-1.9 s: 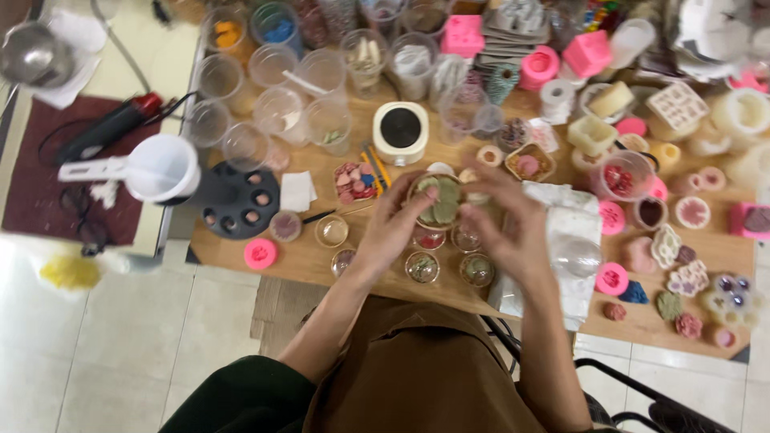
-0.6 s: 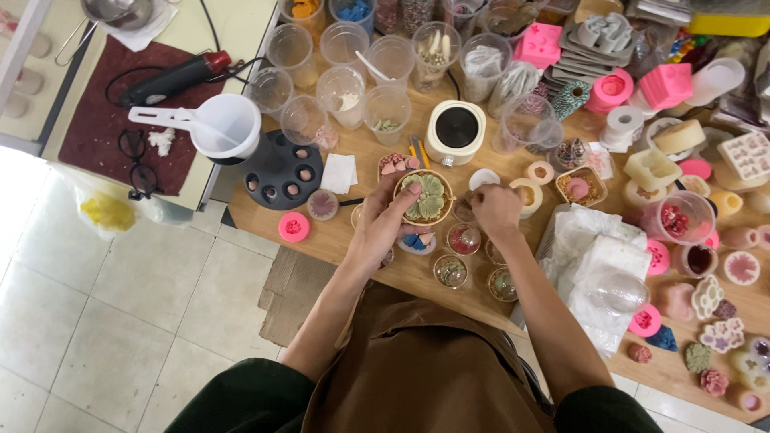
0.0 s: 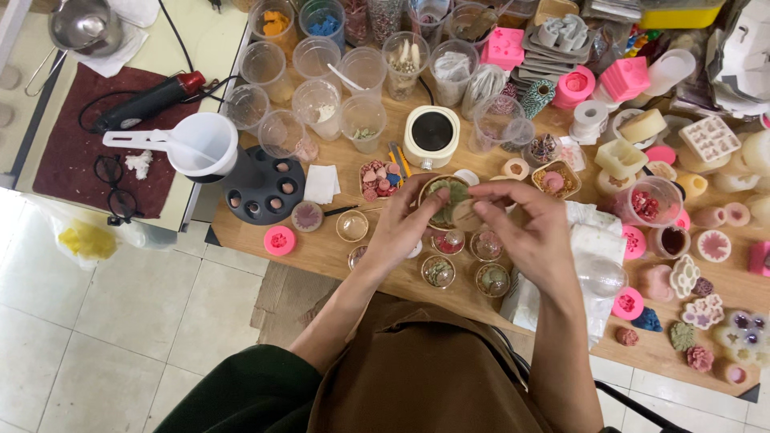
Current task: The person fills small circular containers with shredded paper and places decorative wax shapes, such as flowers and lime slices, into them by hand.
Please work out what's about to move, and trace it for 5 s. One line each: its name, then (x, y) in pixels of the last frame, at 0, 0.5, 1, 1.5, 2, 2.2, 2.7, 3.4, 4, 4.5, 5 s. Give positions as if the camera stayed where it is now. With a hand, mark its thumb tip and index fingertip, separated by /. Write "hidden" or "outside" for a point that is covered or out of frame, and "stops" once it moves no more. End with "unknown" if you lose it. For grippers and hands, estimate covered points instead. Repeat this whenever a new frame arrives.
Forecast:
paper cup with green wax flower: (445, 202) (450, 205) (464, 205) (515, 228) (532, 243) (532, 244) (527, 237) (531, 232) (528, 231) (538, 229) (534, 226)
round kraft paper tag: (467, 214) (461, 215) (473, 214) (521, 239) (537, 252) (540, 254) (535, 247) (537, 239) (533, 240) (546, 238) (543, 233)
clear plastic dome lid: (600, 275) (600, 275) (600, 275) (601, 282) (636, 275) (587, 249) (541, 236) (536, 230) (532, 230) (541, 229) (538, 225)
left hand: (442, 192)/(445, 180) (451, 195)/(449, 182) (470, 205)/(465, 181) (525, 224)/(517, 204) (516, 205)/(534, 217) (512, 202)/(538, 220) (499, 196)/(528, 211) (512, 200)/(534, 207) (514, 201)/(535, 203) (517, 200)/(535, 201) (508, 195)/(526, 198)
right hand: (480, 208)/(475, 192) (470, 209)/(470, 196) (497, 195)/(505, 186) (578, 289)/(632, 271) (623, 284)/(676, 258) (565, 264)/(612, 226) (515, 259)/(566, 209) (533, 266)/(598, 210) (560, 251)/(569, 222) (522, 256)/(569, 195) (512, 255)/(565, 190)

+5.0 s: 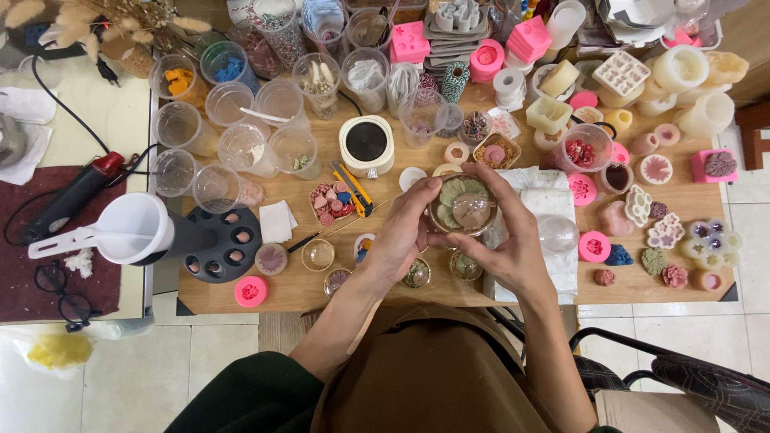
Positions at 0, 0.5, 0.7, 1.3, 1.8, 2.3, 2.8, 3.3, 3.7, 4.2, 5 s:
paper cup with green wax flower: (462, 206) (469, 203) (465, 200) (443, 205) (399, 208) (264, 282) (294, 293) (289, 280) stops
round kraft paper tag: (470, 210) (478, 208) (474, 205) (447, 211) (396, 217) hidden hidden hidden hidden hidden hidden
clear plastic dome lid: (464, 204) (470, 201) (467, 198) (441, 205) (395, 209) (256, 283) (291, 293) (289, 285) (288, 278) stops
small kraft paper cup: (318, 254) (318, 254) (318, 254) (318, 254) (318, 254) (318, 254) (318, 254) (318, 254) (322, 252) (383, 228) (481, 193)
small kraft paper cup: hidden hidden hidden hidden hidden hidden hidden hidden hidden (375, 234) (323, 235)
left hand: (430, 184)/(450, 181) (428, 181)/(456, 175) (426, 182)/(452, 174) (426, 206)/(429, 183) (348, 205)/(375, 189) (274, 297)/(244, 273) (305, 301)/(268, 296) (321, 280)/(290, 254) (335, 262)/(303, 238) (382, 264)/(370, 208) (336, 242)/(308, 218)
right hand: (448, 240)/(474, 166) (451, 240)/(494, 155) (446, 233)/(487, 160) (427, 237)/(450, 173) (383, 256)/(398, 176) (338, 244)/(328, 198) (339, 251)/(329, 222) (367, 248)/(360, 226) (399, 238)/(395, 218) (383, 232)/(393, 213) (488, 182)/(487, 184)

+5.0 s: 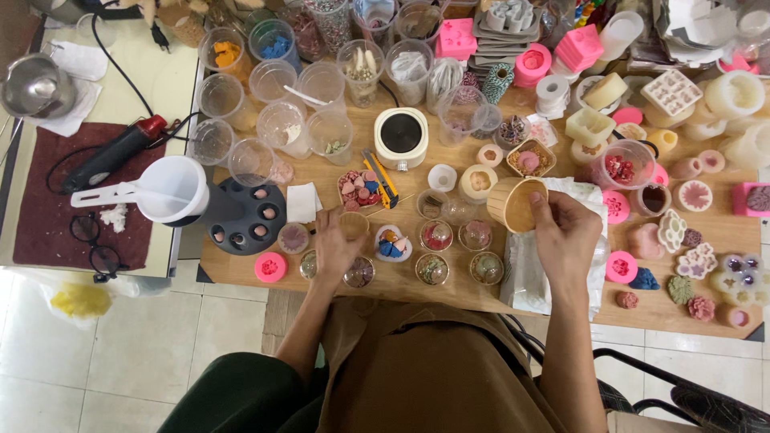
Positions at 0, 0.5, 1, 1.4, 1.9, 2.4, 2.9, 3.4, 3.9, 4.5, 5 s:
small kraft paper cup: (521, 204) (490, 193) (460, 139) (452, 118) (451, 123) (468, 112) (466, 174) (432, 188) (485, 237) (587, 299) (592, 306)
white cotton wad: hidden hidden outside outside outside outside (470, 158) (414, 190) (481, 235) (586, 298) (589, 305)
left hand: (366, 233)/(342, 206) (428, 176)/(425, 159) (452, 97)/(467, 98) (449, 65)/(476, 73) (445, 74)/(474, 79) (457, 74)/(472, 71) (446, 152)/(465, 144) (407, 162)/(425, 164) (472, 212)/(490, 219) (510, 253)/(514, 253) (573, 348)/(580, 346)
right hand: (537, 196)/(534, 198) (521, 175)/(519, 173) (636, 1)/outside outside outside (598, 78)/(625, 36) (471, 211)/(475, 193) (427, 213)/(430, 176) (465, 270)/(481, 248) (564, 317)/(576, 308) outside

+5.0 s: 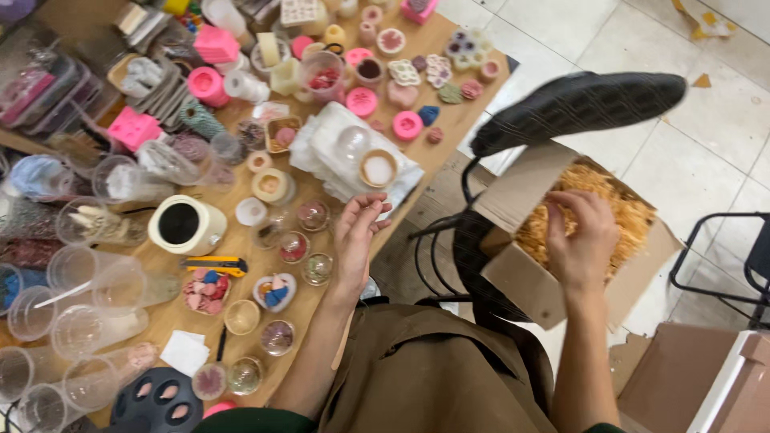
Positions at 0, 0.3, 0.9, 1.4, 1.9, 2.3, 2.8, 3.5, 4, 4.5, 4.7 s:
small kraft paper cup: (378, 168) (378, 168) (378, 168) (378, 168) (378, 168) (378, 168) (378, 168) (378, 168) (380, 157) (426, 177) (454, 188)
bunch of shredded paper: hidden (571, 217) (669, 205) (646, 207) (639, 221) (616, 211) (559, 214) hidden hidden hidden hidden
left hand: (374, 206)/(382, 199) (484, 230)/(484, 222) (527, 234)/(537, 219) (625, 223)/(631, 214) (605, 200)/(595, 206) (585, 186)/(581, 166) (549, 177)/(574, 166) (430, 175)/(444, 176) (405, 172)/(400, 140) (455, 193)/(454, 143) (464, 210)/(457, 143)
right hand: (550, 204)/(550, 195) (534, 247)/(540, 202) (681, 200)/(684, 177) (707, 167)/(675, 188) (657, 183)/(652, 217) (644, 183)/(644, 160) (575, 183)/(578, 140) (473, 195)/(470, 154) (488, 179)/(474, 166) (445, 185)/(437, 162) (457, 182)/(443, 160)

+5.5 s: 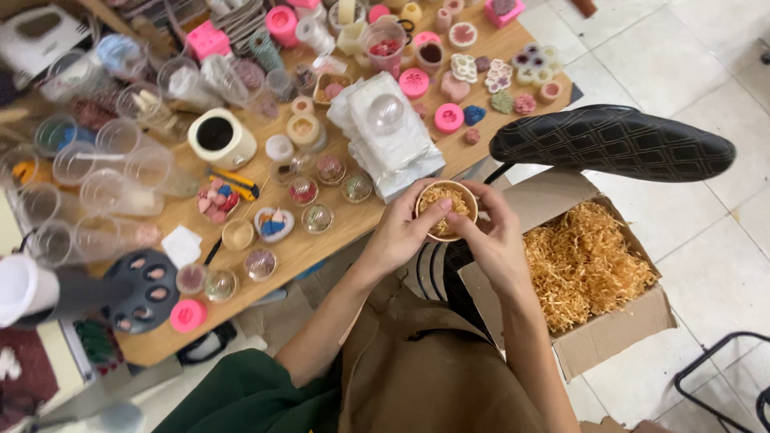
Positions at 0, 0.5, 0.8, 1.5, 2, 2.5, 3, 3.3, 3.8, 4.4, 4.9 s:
small kraft paper cup: (446, 210) (388, 262) (331, 269) (266, 204) (307, 110) (337, 86) (344, 83) (325, 91) (263, 145) (218, 176) (231, 173)
bunch of shredded paper: (445, 209) (384, 262) (326, 269) (263, 203) (305, 105) (339, 77) (345, 74) (324, 84) (260, 160) hidden hidden
pink wax flower: (525, 105) (525, 105) (525, 105) (525, 105) (525, 105) (535, 117) (537, 114) (472, 45) (213, 125) (215, 173) (229, 171)
left hand: (447, 200)/(448, 185) (387, 257)/(389, 230) (331, 267)/(333, 234) (254, 199)/(270, 183) (299, 100)/(309, 89) (339, 68)/(347, 69) (342, 62)/(349, 61) (318, 73)/(326, 70) (211, 132)/(256, 125) (194, 167)/(226, 155) (201, 163)/(227, 152)
right hand: (454, 214)/(457, 185) (396, 258)/(387, 243) (330, 278)/(312, 257) (349, 196)/(346, 183) (521, 101)/(526, 97) (527, 112)/(552, 117) (529, 110)/(547, 106) (470, 48)/(487, 36) (217, 130)/(204, 99) (204, 185)/(190, 150) (239, 149)/(229, 124)

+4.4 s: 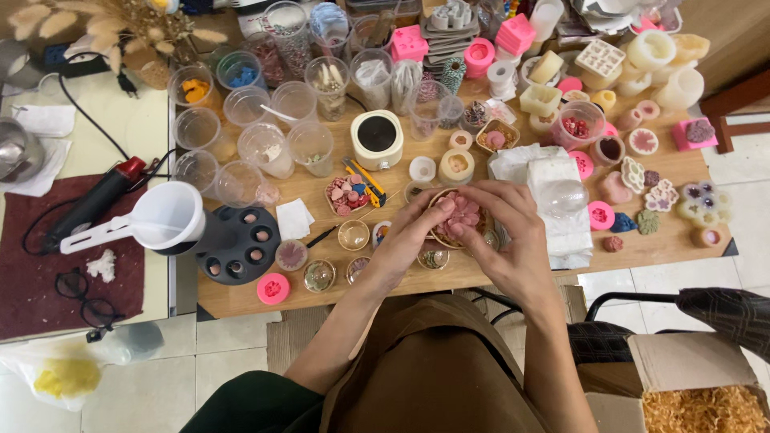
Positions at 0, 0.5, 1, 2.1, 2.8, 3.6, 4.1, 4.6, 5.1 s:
small kraft paper cup: (457, 218) (452, 210) (347, 210) (415, 189) (422, 198) (429, 194) (445, 193) (454, 195) (441, 193)
pink wax flower: (460, 215) (455, 210) (346, 206) (417, 185) (419, 201) (427, 188) (442, 189) (453, 193) (438, 188)
round kraft paper tag: hidden hidden hidden (467, 173) (439, 196) (439, 196) (455, 196) (465, 196) (451, 192)
clear plastic dome lid: (563, 197) (563, 197) (563, 197) (563, 197) (563, 197) (566, 195) (569, 195) (457, 191) (445, 190)
left hand: (445, 202)/(458, 193) (445, 196)/(453, 188) (328, 201)/(338, 187) (403, 175)/(410, 168) (419, 179)/(430, 174) (419, 176)/(429, 175) (437, 174)/(443, 170) (416, 169)/(450, 170) (416, 177)/(434, 170)
right hand: (456, 229)/(465, 191) (500, 205)/(504, 179) (426, 190)/(423, 188) (484, 172)/(486, 154) (453, 205)/(448, 199) (547, 210)/(590, 164) (574, 193)/(612, 164) (457, 221)/(462, 159) (437, 224)/(452, 142)

